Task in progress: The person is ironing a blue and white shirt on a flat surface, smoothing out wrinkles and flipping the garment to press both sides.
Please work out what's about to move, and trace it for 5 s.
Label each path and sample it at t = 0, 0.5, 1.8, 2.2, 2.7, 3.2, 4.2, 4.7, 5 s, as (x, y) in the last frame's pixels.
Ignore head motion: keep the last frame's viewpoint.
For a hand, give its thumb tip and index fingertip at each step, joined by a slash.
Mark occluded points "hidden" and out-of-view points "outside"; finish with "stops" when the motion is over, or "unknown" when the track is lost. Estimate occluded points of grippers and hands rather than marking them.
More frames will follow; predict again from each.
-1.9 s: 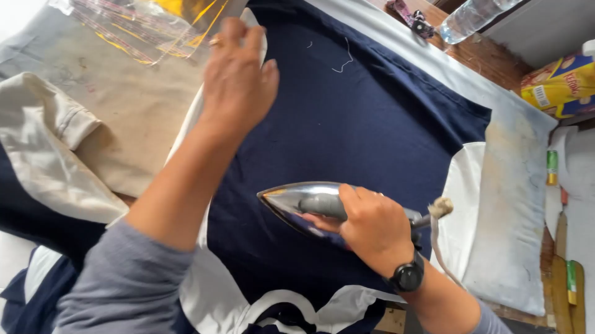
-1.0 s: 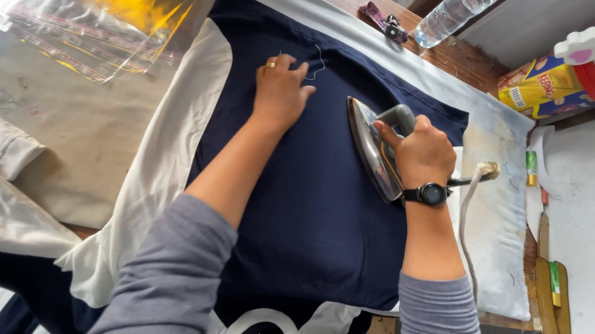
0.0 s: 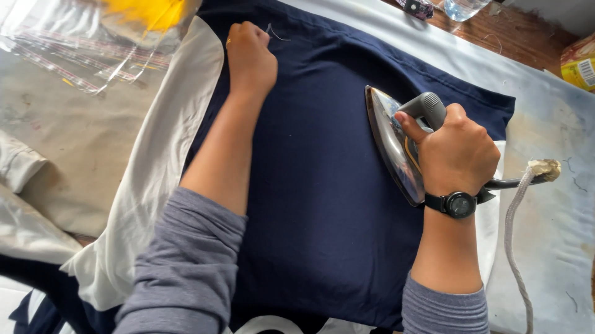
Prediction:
grey and chrome clothes iron: (404, 144) (401, 149) (427, 193) (509, 138) (382, 194) (377, 92) (279, 107) (256, 46) (291, 145)
navy and white long-sleeved shirt: (316, 181) (316, 181) (316, 181) (316, 181) (316, 181) (297, 189) (275, 193) (263, 188) (276, 199)
left hand: (255, 42)/(262, 44) outside (273, 88)/(252, 53) (273, 89)/(251, 53) (267, 87)/(251, 57) (233, 59)/(228, 46) (173, 58)/(175, 46) (168, 57)/(167, 45) (168, 61)/(167, 50)
right hand: (395, 113)/(447, 139) (391, 118)/(439, 138) (419, 175)/(473, 188) (509, 101)/(553, 124) (370, 184)/(425, 193) (359, 63)/(409, 66) (256, 84)/(308, 89) (231, 12)/(277, 12) (270, 127)/(321, 127)

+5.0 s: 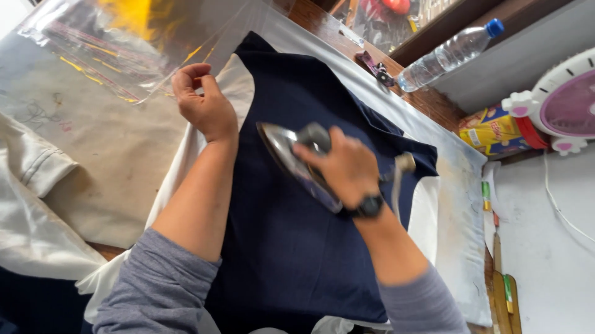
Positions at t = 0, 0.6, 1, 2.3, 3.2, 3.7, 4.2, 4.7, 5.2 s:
grey and chrome clothes iron: (307, 165) (424, 174) (417, 209) (342, 115) (326, 143) (361, 236) (398, 170) (383, 227) (263, 182)
navy and white long-sleeved shirt: (297, 209) (325, 198) (315, 200) (300, 199) (308, 207) (323, 201) (323, 201) (323, 201) (329, 216)
left hand: (204, 81)/(208, 72) (207, 78)/(214, 73) (209, 80)/(217, 75) (210, 74)/(217, 69) (231, 78)/(238, 75) (279, 118)/(270, 85) (283, 110)/(271, 82) (195, 208)/(191, 169) (143, 238)/(130, 235)
right hand: (295, 149)/(329, 153) (421, 152)/(448, 167) (415, 187)/(440, 203) (332, 89)/(365, 101) (314, 124)/(352, 131) (354, 243)/(388, 233) (422, 162)/(399, 156) (375, 213)/(400, 223) (246, 182)/(288, 165)

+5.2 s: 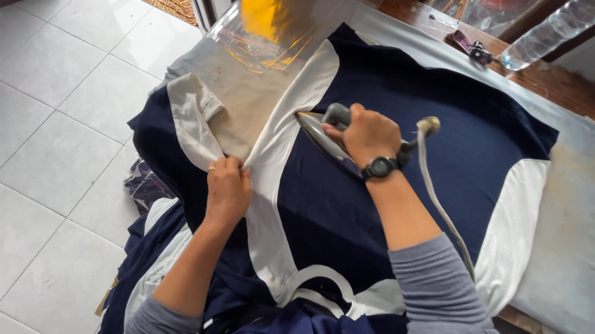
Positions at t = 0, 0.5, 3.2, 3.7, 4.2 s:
grey and chrome clothes iron: (335, 136) (474, 214) hidden hidden outside
navy and white long-sleeved shirt: (390, 172) (378, 186) hidden hidden (396, 155)
left hand: (249, 171)/(242, 167) (224, 154)/(219, 153) unknown
right hand: (321, 134)/(357, 124) (473, 191)/(509, 210) unknown

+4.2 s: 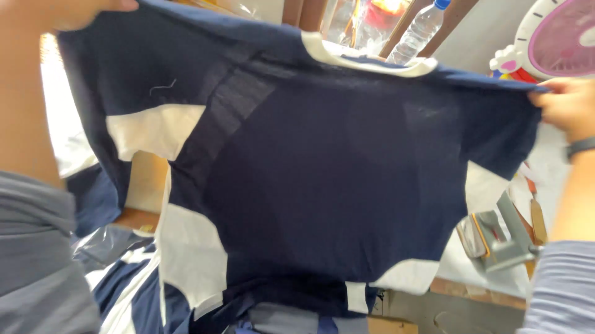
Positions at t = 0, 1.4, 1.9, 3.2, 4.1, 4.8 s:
grey and chrome clothes iron: (493, 237) (493, 237) (493, 237) (336, 204) (288, 107) (254, 103)
navy and white long-sleeved shirt: (321, 167) (300, 192) (298, 200) (297, 186) (290, 182) (285, 184)
left hand: (146, 5)/outside (153, 221)/(139, 221) (135, 226)/(128, 228) (170, 165)/(161, 168) (161, 164)/(161, 172) (162, 159)/(160, 166)
right hand: (528, 92)/(531, 89) (406, 281)/(423, 284) (417, 298)/(429, 301) (332, 202)/(353, 193) (275, 93)/(306, 92) (243, 83)/(269, 84)

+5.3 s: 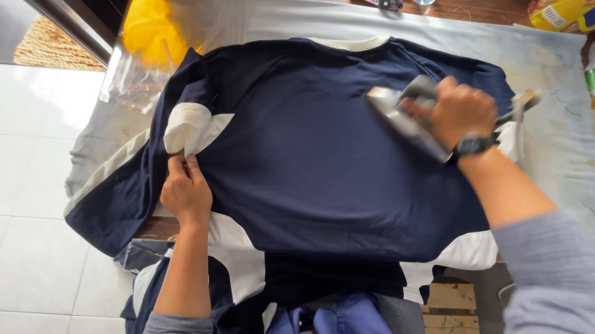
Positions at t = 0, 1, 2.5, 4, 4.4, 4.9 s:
grey and chrome clothes iron: (416, 119) (482, 200) (470, 227) (314, 62) (407, 100) (410, 196)
left hand: (188, 157)/(188, 164) (199, 228)/(189, 226) (223, 169)/(212, 154) (248, 167)/(221, 138) stops
right hand: (400, 106)/(452, 100) (463, 170)/(509, 183) (451, 197)/(498, 206) (300, 41)/(335, 40) (400, 73)/(447, 76) (391, 165)/(437, 170)

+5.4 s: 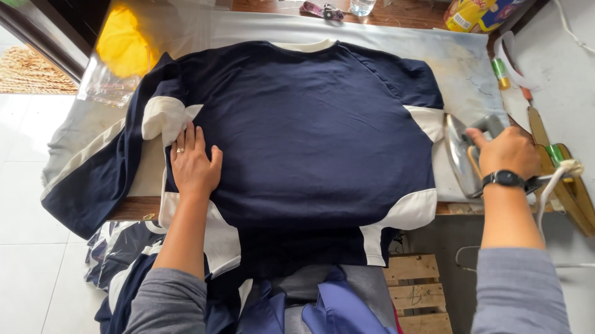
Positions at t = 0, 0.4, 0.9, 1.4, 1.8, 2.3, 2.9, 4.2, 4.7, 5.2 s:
grey and chrome clothes iron: (476, 153) (507, 151) (507, 151) (507, 151) (507, 151) (507, 151) (507, 151) (359, 180) (347, 117) (422, 130)
navy and white long-sleeved shirt: (302, 148) (302, 148) (303, 146) (300, 119) (298, 126) (301, 125) (300, 125) (297, 127) (297, 129) (299, 135)
left hand: (214, 147)/(197, 128) (182, 148)/(160, 141) (145, 82)/(138, 68) (167, 47)/(155, 11) (172, 133)/(164, 131) (170, 182)/(163, 184) (168, 200)/(164, 197) (203, 237)/(182, 235) (207, 234)/(193, 231) (200, 239)/(190, 236)
right hand: (467, 127)/(507, 144) (451, 132)/(456, 137) (473, 79)/(476, 66) (440, 46)/(443, 40) (422, 144)/(429, 136) (461, 108)/(465, 103) (426, 180)/(434, 182) (347, 179)/(375, 161) (334, 110)/(369, 97) (406, 113)/(444, 112)

